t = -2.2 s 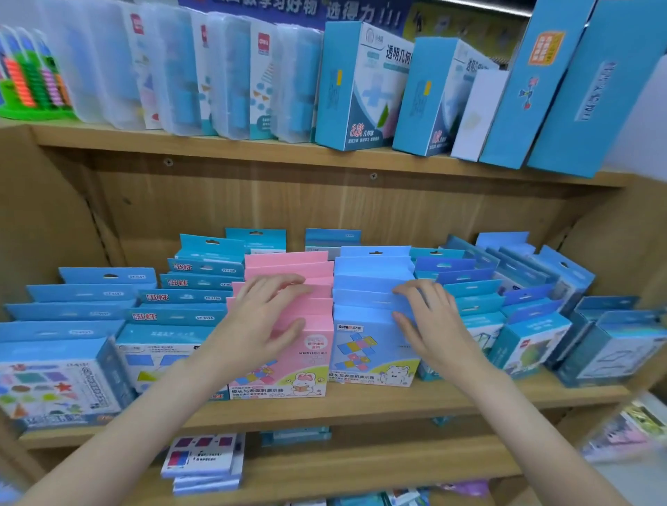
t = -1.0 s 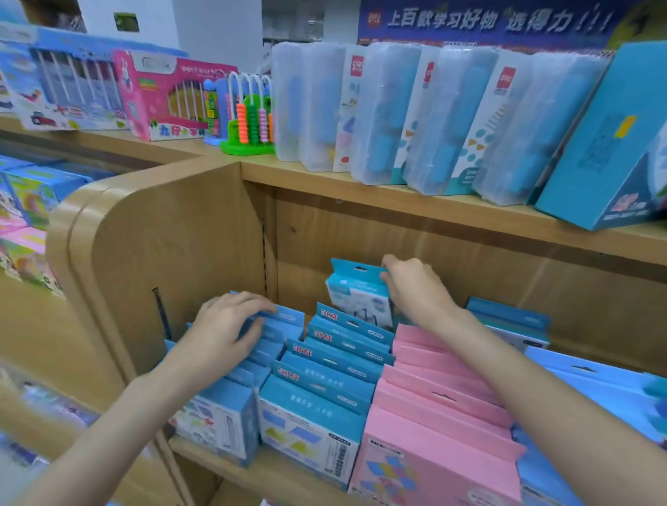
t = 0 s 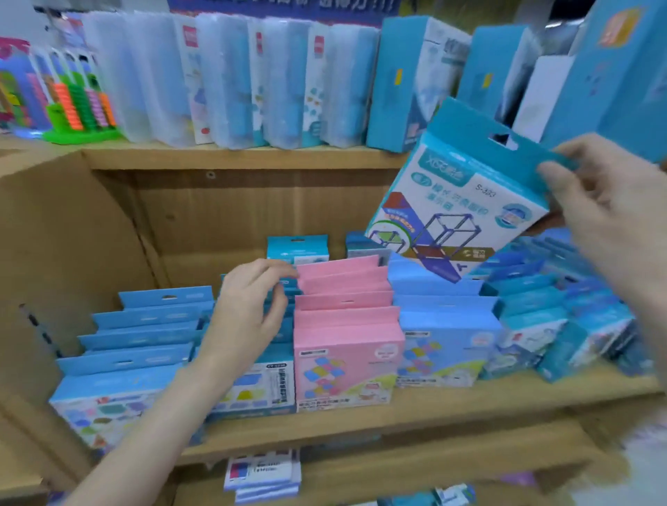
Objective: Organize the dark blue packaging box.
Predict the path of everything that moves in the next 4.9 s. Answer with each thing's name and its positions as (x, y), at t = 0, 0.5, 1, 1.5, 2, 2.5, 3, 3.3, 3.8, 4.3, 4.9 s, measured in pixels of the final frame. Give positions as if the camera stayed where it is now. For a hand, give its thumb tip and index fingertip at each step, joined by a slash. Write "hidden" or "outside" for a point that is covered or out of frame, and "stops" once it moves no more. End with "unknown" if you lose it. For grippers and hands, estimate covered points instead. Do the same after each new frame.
teal box with cube frame picture: (464, 198) (629, 322) (537, 341) (531, 314) stops
teal box with cube frame picture: (298, 250) (298, 250) (298, 250) (298, 250) (298, 250) (301, 253) (446, 183) (626, 268) (532, 353) stops
left hand: (278, 282)/(294, 276) (455, 303)/(458, 291) (468, 316)/(459, 293) (497, 291)/(482, 274) (328, 301)/(313, 293) (300, 295)/(291, 296) (331, 287)/(329, 280) (429, 305)/(423, 293) (445, 312)/(429, 296) (419, 297)/(409, 279) (395, 272)/(385, 250)
right hand: (537, 157)/(539, 166) outside (554, 314)/(555, 310) (545, 257)/(540, 246) (348, 239)/(338, 226) (324, 231)/(324, 233) (493, 138)/(483, 137) outside/(658, 221) (562, 321)/(563, 309) (546, 328)/(542, 304) (446, 225)/(435, 217)

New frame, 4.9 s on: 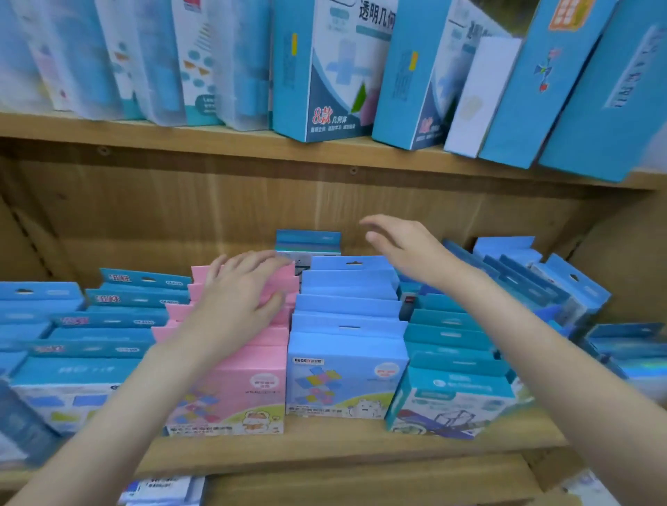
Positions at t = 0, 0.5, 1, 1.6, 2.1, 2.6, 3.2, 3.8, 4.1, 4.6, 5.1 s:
dark blue box with parallelogram drawings: (307, 245) (302, 250) (304, 213) (298, 209) (520, 291) outside (609, 370) (623, 331) stops
dark blue box with parallelogram drawings: hidden hidden hidden hidden hidden (504, 280) (504, 280) (504, 280) (504, 280) (504, 280) (521, 282)
left hand: (286, 286)/(292, 257) (263, 283)/(269, 273) (266, 279)/(270, 269) (76, 366)/(101, 334) (251, 388)/(268, 347) (527, 382)/(528, 357) (568, 370)/(535, 348) (528, 344)/(504, 328) (504, 339)/(480, 320) (576, 379)/(525, 302) (546, 374)/(542, 319)
right hand: (366, 234)/(359, 222) (331, 235)/(325, 236) (343, 198)/(342, 191) (373, 187)/(369, 180) (612, 265)/(603, 261) outside (663, 345)/(666, 342) (571, 380)/(579, 325) (543, 345)/(545, 291) (522, 294)/(538, 295) (556, 254)/(553, 256)

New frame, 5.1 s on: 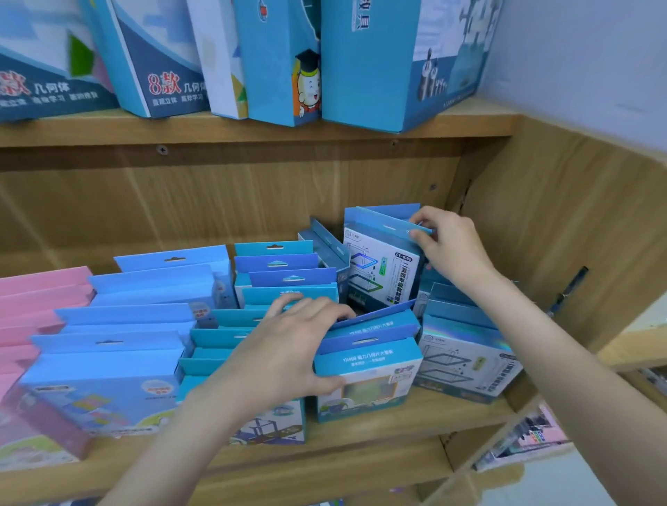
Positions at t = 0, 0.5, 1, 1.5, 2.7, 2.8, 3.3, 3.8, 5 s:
dark blue box with parallelogram drawings: (384, 261) (417, 222) (539, 341) (458, 367) stops
light blue box with colorful shapes: (445, 250) (445, 250) (445, 250) (445, 250) (434, 245) (433, 245) (456, 205) (441, 237) outside
left hand: (357, 375)/(363, 308) (354, 360)/(356, 286) (355, 362)/(356, 286) (356, 366)/(355, 291) (442, 354)/(422, 293) (444, 349)/(424, 286) (386, 326)/(373, 281) (222, 316)/(235, 308) outside
right hand: (411, 225)/(409, 227) (478, 214)/(471, 212) (641, 303)/(619, 291) (506, 324)/(509, 324) (446, 241)/(442, 237) (457, 250)/(446, 253) (497, 190)/(493, 178) (528, 175)/(504, 174) outside

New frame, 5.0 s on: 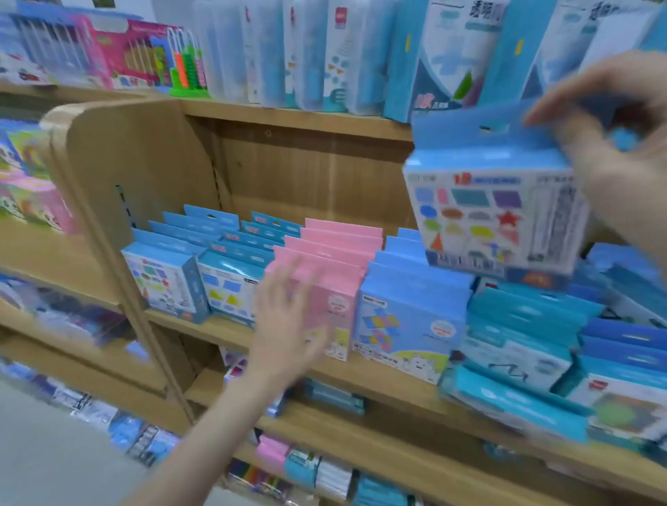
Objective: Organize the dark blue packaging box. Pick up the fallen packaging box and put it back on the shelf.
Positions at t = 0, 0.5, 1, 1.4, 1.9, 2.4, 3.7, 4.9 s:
teal box with cube frame picture: (516, 402) (516, 402) (516, 402) (516, 402) (516, 402) (516, 402) (516, 402) outside
light blue box with colorful shapes: (495, 203) (520, 271) (371, 308) (164, 295) (204, 156) (227, 201) hidden hidden
left hand: (335, 317)/(324, 270) (428, 474)/(437, 446) (290, 390)/(296, 383) (145, 338)/(131, 314) (169, 263)/(175, 229) (174, 268)/(178, 234) outside outside
right hand: (544, 105)/(509, 118) (598, 204)/(573, 200) (410, 240)/(394, 244) (183, 256)/(159, 258) (209, 119)/(194, 116) (239, 186)/(224, 183) outside outside

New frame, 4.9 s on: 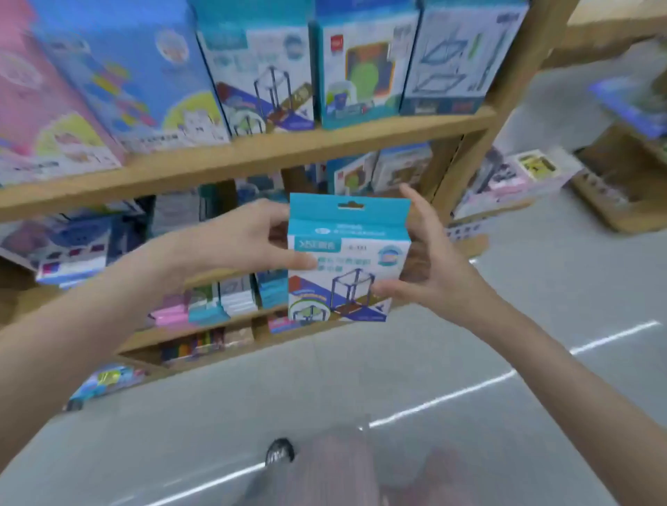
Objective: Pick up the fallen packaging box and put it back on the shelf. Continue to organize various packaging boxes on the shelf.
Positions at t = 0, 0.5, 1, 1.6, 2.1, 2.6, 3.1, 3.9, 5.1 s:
teal box with cube frame picture: (346, 261) (303, 66) (252, 71) (268, 67) stops
teal box with purple hang tab: hidden outside outside outside outside outside outside (358, 55) (369, 43)
left hand: (321, 269)/(338, 237) (164, 34)/outside (201, 56)/outside (253, 59)/outside (270, 56)/outside (264, 54)/(231, 2) (274, 54)/outside (271, 77)/outside (265, 57)/outside
right hand: (363, 286)/(394, 190) (320, 73)/(337, 34) (289, 104)/outside outside outside outside outside (371, 21)/outside outside

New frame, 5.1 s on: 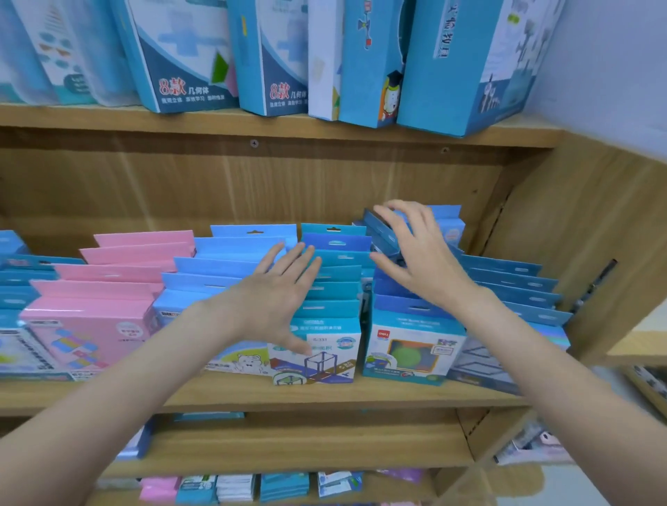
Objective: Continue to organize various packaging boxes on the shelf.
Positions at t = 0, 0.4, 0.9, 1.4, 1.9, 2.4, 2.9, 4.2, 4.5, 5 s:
teal box with purple hang tab: (337, 243) (332, 243) (366, 193) (448, 326) (401, 343) stops
dark blue box with parallelogram drawings: (430, 245) (430, 245) (430, 245) (430, 245) (430, 245) (430, 245) (430, 245) (436, 225) (458, 241) (484, 237)
left hand: (319, 342)/(322, 249) (313, 342)/(320, 259) (314, 343)/(320, 256) (330, 341)/(338, 260) (316, 354)/(325, 277) (355, 345)/(340, 286) (411, 343)/(394, 278) (405, 318)/(409, 258) (410, 317)/(411, 259) (403, 300)/(410, 260)
right hand: (372, 249)/(377, 212) (353, 243)/(356, 245) (409, 164)/(409, 163) (495, 277)/(491, 279) (438, 305)/(438, 307) (460, 302)/(465, 284) (483, 356)/(486, 270) (459, 203)/(452, 199) (487, 228)/(470, 226) (402, 232)/(398, 229)

